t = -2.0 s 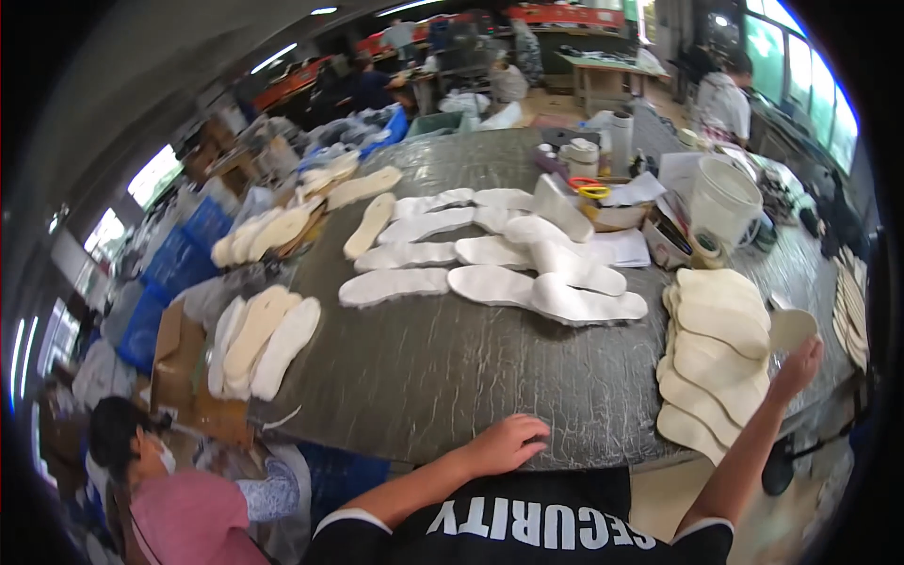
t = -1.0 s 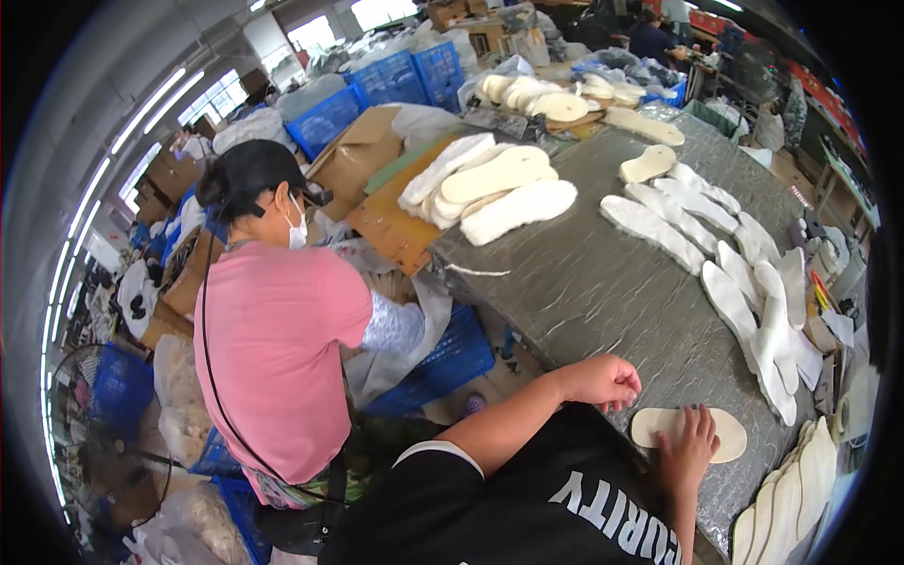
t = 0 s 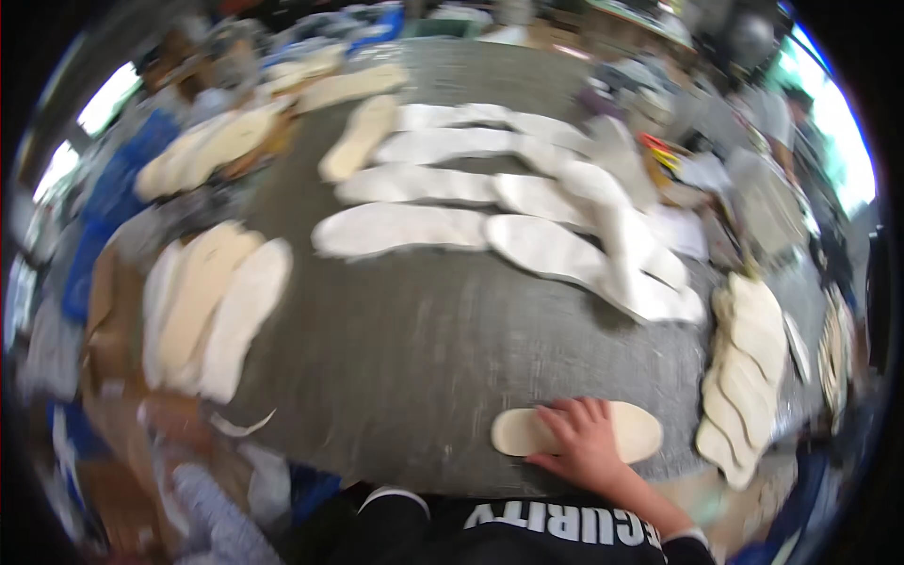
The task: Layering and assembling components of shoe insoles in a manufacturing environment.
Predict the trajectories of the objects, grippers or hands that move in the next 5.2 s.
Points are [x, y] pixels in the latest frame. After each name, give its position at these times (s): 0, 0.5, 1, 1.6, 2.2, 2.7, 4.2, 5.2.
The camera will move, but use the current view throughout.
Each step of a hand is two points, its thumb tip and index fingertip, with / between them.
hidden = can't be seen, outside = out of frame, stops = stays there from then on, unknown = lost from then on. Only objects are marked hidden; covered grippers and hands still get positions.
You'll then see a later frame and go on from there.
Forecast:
beige felt insole: [576, 432] [581, 427] [581, 427] [581, 427] [581, 427] [581, 427] [581, 427] [574, 456]
white fleece insole liner: [653, 298] [653, 298] [674, 271] [755, 309] [711, 410] [622, 390] [564, 355] [627, 378]
left hand: [504, 420]/[510, 408] [474, 472]/[478, 463] [393, 482]/[392, 473] [406, 458]/[401, 447] [647, 445]/[652, 413] [556, 392]/[574, 353] [461, 360]/[468, 356] [557, 506]/[549, 462]
right hand: [533, 462]/[539, 413] [615, 378]/[626, 349] [676, 261]/[679, 257] [789, 314]/[784, 297] [744, 414]/[748, 381] [667, 375]/[671, 366] [634, 348]/[630, 335] [630, 430]/[634, 399]

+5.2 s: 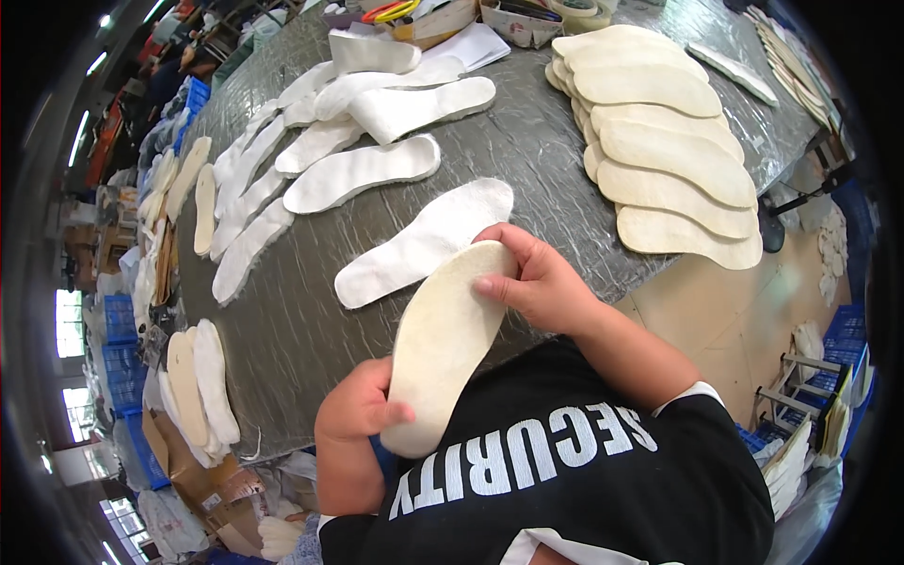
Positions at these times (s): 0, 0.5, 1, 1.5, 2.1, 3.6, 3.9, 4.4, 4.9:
beige felt insole: [445, 343] [299, 324] [351, 290] [457, 268] [496, 272] [499, 275] [499, 251] [424, 293] [414, 292]
white fleece insole liner: [424, 243] [424, 241] [452, 311] [514, 274] [530, 280] hidden [471, 255] [439, 302] [433, 300]
left hand: [415, 408]/[430, 359] [266, 395]/[321, 303] [349, 396]/[313, 310] [435, 379]/[397, 306] [465, 376]/[438, 312] [467, 372]/[454, 309] [468, 371]/[462, 306] [418, 372]/[398, 323] [395, 343]/[381, 337]
right hand: [470, 290]/[461, 254] [442, 290]/[437, 278] [476, 359]/[469, 350] [522, 328]/[515, 300] [552, 284]/[527, 267] [553, 286]/[529, 271] [538, 307]/[528, 242] [527, 351]/[475, 273] [517, 353]/[482, 268]

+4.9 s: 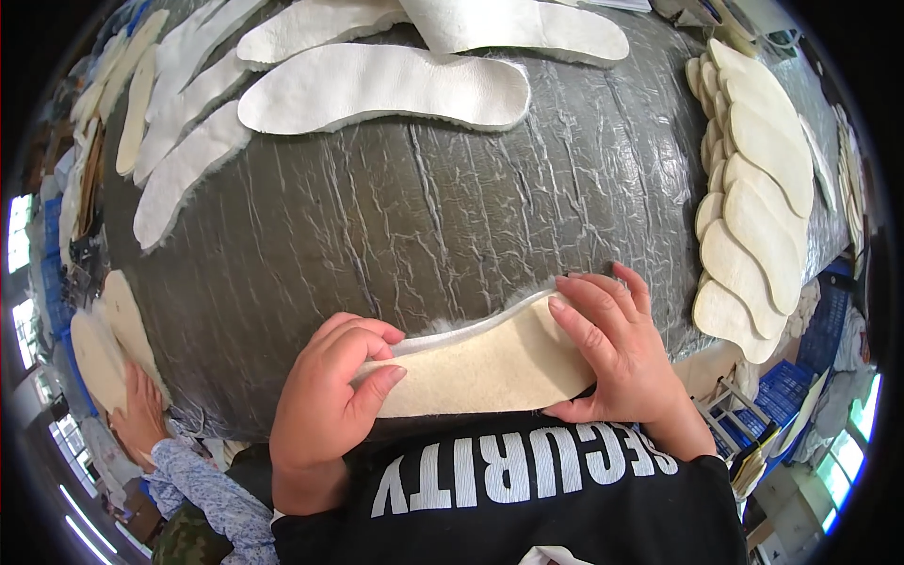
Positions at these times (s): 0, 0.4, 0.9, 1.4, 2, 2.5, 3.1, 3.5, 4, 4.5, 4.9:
beige felt insole: [477, 369] [477, 362] [520, 346] [479, 364] [490, 376] [517, 363] [514, 365] [519, 362] [522, 363] [513, 360] [497, 375]
white fleece insole liner: [469, 331] [470, 325] [541, 293] [423, 332] [435, 347] [433, 342] [432, 335] [436, 332] [435, 335] [466, 328] [440, 339]
left hand: [401, 374]/[381, 362] [393, 353]/[381, 348] [412, 348]/[400, 341] [389, 347]/[393, 327] [404, 344]/[408, 329] [416, 346]/[420, 348] [420, 349]/[429, 355] [420, 352]/[426, 356] [415, 356]/[415, 362] [431, 364]/[418, 358] [415, 380]/[387, 338]
right hand: [549, 407]/[546, 303] [542, 416]/[552, 297] [449, 377]/[415, 315] [448, 364]/[428, 353] [463, 377]/[452, 376] [471, 350]/[469, 336] [470, 339]/[464, 327] [466, 335]/[460, 324] [469, 337]/[467, 320] [476, 366]/[480, 329] [479, 368]/[480, 340]

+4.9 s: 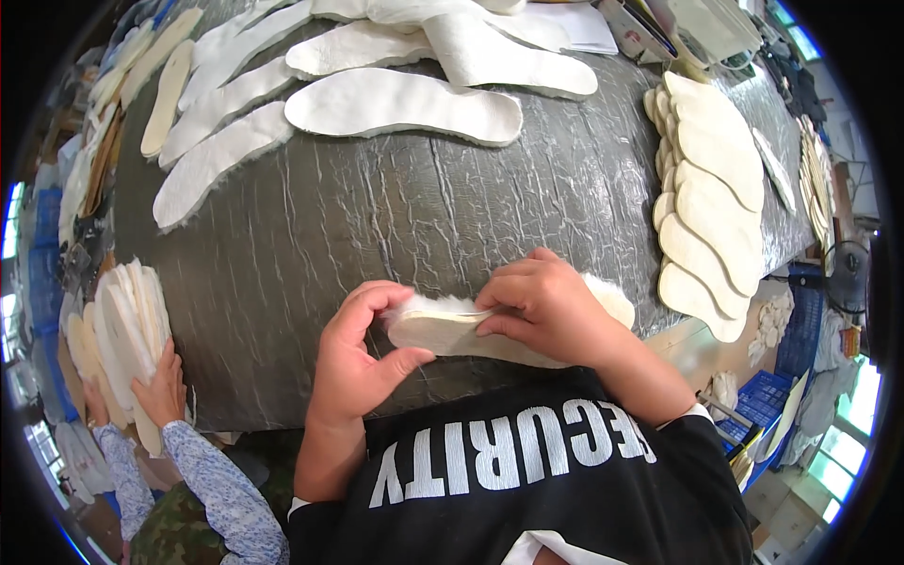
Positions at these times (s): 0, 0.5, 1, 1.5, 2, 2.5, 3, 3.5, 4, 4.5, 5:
beige felt insole: [501, 336] [514, 332] [523, 335] [519, 271] [561, 306] [554, 327] [537, 318] [540, 320] [519, 325] [513, 327] [505, 323]
white fleece insole liner: [452, 307] [476, 306] [484, 306] [475, 290] [524, 328] [528, 361] [513, 362] [514, 364] [497, 360] [494, 361] [485, 359]
left hand: [431, 343]/[408, 303] [417, 338]/[407, 325] [438, 333]/[426, 304] [432, 292]/[452, 287] [471, 370]/[464, 314] [495, 357]/[500, 349] [497, 348]/[499, 342] [493, 348]/[496, 332] [456, 356]/[457, 331] [452, 338]/[448, 334] [451, 348]/[434, 311]
right hand: [484, 335]/[484, 310] [528, 333]/[534, 300] [535, 328]/[536, 306] [560, 322]/[580, 195] [583, 279]/[589, 272] [555, 318]/[551, 315] [514, 324]/[514, 326] [528, 350]/[519, 336] [541, 354]/[521, 341] [546, 351]/[518, 339] [524, 335]/[525, 327]

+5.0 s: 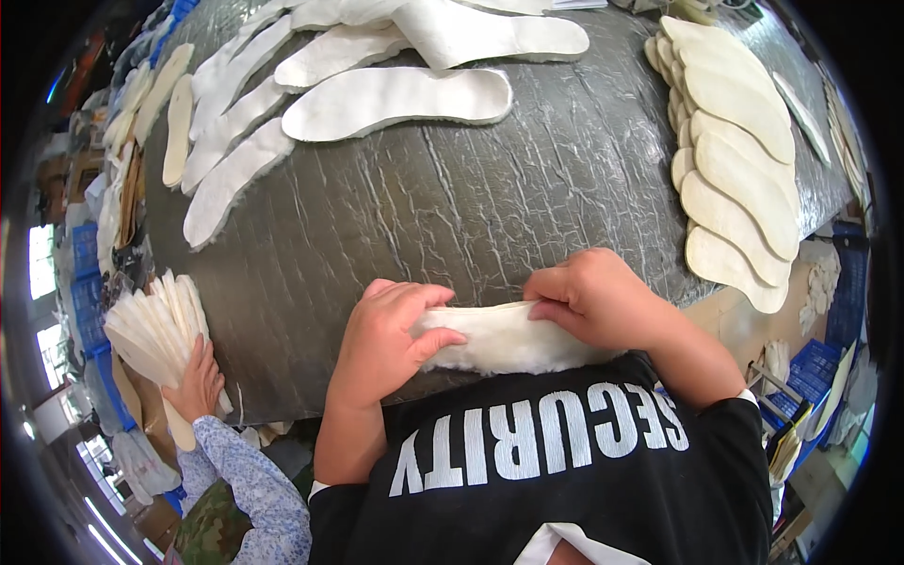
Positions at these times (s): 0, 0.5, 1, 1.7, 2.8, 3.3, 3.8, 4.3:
beige felt insole: [492, 307] hidden hidden [524, 342] [224, 281] [234, 311] stops
white fleece insole liner: [497, 340] [499, 288] [495, 271] [491, 303] hidden hidden hidden hidden
beige felt insole: [746, 192] [746, 192] [746, 192] [746, 192] [746, 192] [757, 204] [848, 211] [659, 247]
left hand: [462, 332]/[442, 297] [479, 323]/[466, 245] [469, 304]/[466, 236] [484, 330]/[474, 306] [241, 309]/[223, 293] [659, 231]/[680, 213] [677, 217]/[681, 212] [610, 163]/[686, 219]
right hand: [536, 314]/[538, 305] [505, 339]/[488, 256] [523, 316]/[504, 256] [532, 323]/[519, 301] [695, 236]/[706, 216] [678, 174]/[687, 147] unknown

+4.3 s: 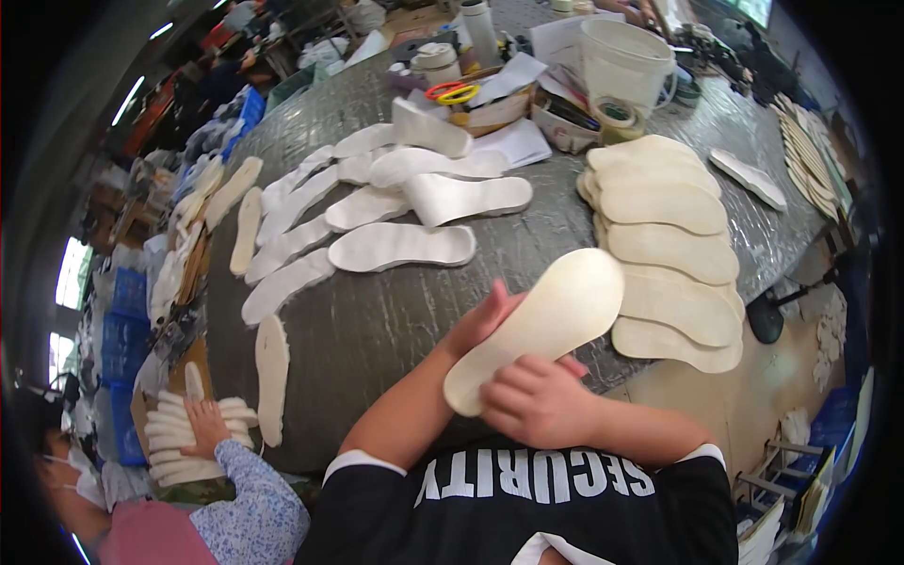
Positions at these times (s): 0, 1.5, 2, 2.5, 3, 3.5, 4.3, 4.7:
beige felt insole: [540, 325] [359, 315] [333, 319] [307, 342] [474, 346] [479, 347] [477, 351] [490, 340]
white fleece insole liner: [401, 246] [391, 428] [425, 379] [461, 348] [525, 349] [522, 359] hidden hidden
left hand: [494, 280]/[581, 306] [342, 298]/[365, 287] [302, 354]/[366, 306] [331, 397]/[310, 337] [435, 399]/[436, 345] [449, 396]/[446, 346] [443, 400]/[448, 347] [450, 401]/[458, 348]
right hand: [507, 424]/[495, 411] [411, 455]/[389, 447] [466, 334]/[460, 327] [549, 338]/[544, 325] [551, 354]/[539, 338] [550, 353]/[533, 335] [551, 353]/[533, 339] [527, 378]/[533, 308]

